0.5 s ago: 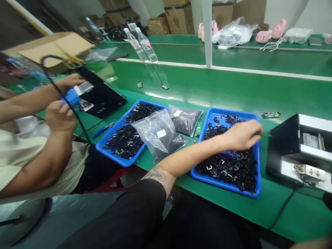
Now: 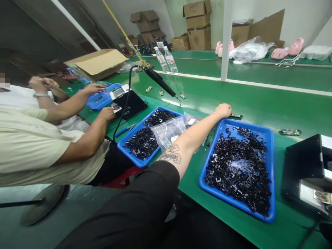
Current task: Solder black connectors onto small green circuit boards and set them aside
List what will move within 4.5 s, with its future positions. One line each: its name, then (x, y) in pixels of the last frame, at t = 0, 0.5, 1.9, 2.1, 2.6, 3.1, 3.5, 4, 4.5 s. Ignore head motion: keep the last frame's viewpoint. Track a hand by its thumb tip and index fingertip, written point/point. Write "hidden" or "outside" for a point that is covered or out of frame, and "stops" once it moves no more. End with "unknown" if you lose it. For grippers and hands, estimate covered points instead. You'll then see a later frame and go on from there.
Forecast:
small green circuit board: (236, 116) (242, 119) stops
small green circuit board: (210, 138) (210, 138) (254, 153) (263, 163) (256, 162) (258, 167) (257, 167) (273, 182) (302, 193)
small black connector: hidden hidden (262, 177) (270, 167) (266, 174) (268, 175) (266, 173) (280, 186) (305, 197)
left hand: (233, 112)/(230, 111) (208, 123)/(209, 124) (265, 163)/(249, 152) (265, 164)/(261, 164) (259, 166)/(258, 165) (257, 167)/(258, 167) (258, 168)/(257, 169) (274, 182)/(278, 186) (296, 191)/(301, 196)

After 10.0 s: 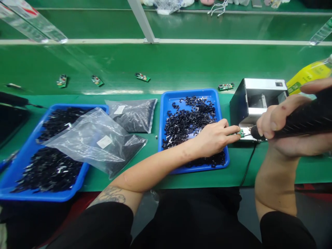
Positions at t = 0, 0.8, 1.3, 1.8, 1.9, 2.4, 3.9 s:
small green circuit board: (243, 133) (207, 91) (185, 79) stops
small green circuit board: (142, 77) (142, 77) (142, 77) (153, 75) (156, 71) (198, 104) (236, 135)
black electric screwdriver: (301, 119) (283, 134) (275, 141) stops
small black connector: hidden hidden hidden hidden hidden (209, 128) (243, 136)
left hand: (230, 137)/(238, 137) (204, 95)/(205, 93) (162, 80)/(165, 69) (157, 80)/(157, 76) (160, 79)/(160, 76) (201, 108)/(206, 106) (231, 135)/(238, 139)

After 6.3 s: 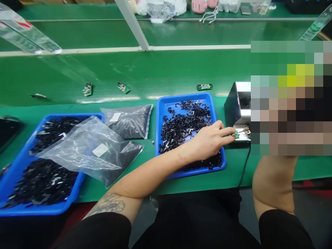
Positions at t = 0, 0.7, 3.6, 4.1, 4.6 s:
small green circuit board: (237, 135) (237, 135) (234, 135) (171, 84) (161, 85)
small green circuit board: (123, 88) (123, 88) (123, 88) (123, 88) (134, 85)
black electric screwdriver: (306, 111) (294, 104) hidden hidden (268, 139)
left hand: (220, 139)/(231, 140) (221, 139)/(232, 139) (226, 139)/(235, 138) (186, 84)/(187, 86) (158, 89)/(159, 83)

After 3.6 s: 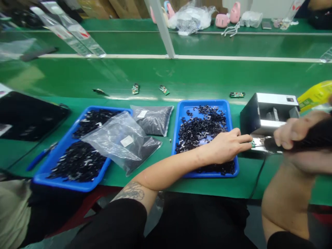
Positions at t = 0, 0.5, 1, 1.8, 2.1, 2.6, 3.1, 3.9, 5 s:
small green circuit board: (254, 144) (201, 93) (193, 93) stops
small green circuit board: (164, 90) (164, 90) (167, 88) (172, 85) (192, 100) (219, 128) (221, 128) (216, 132) (221, 137)
small black connector: hidden hidden hidden hidden (218, 139) (230, 130) (231, 133) (230, 137) (230, 138)
left hand: (241, 147)/(249, 148) (206, 92)/(206, 94) (179, 94)/(181, 89) (176, 94)/(175, 89) (203, 112)/(202, 110) (228, 131)/(226, 132) (229, 134)/(226, 135) (222, 135)/(222, 133) (222, 138)/(223, 142)

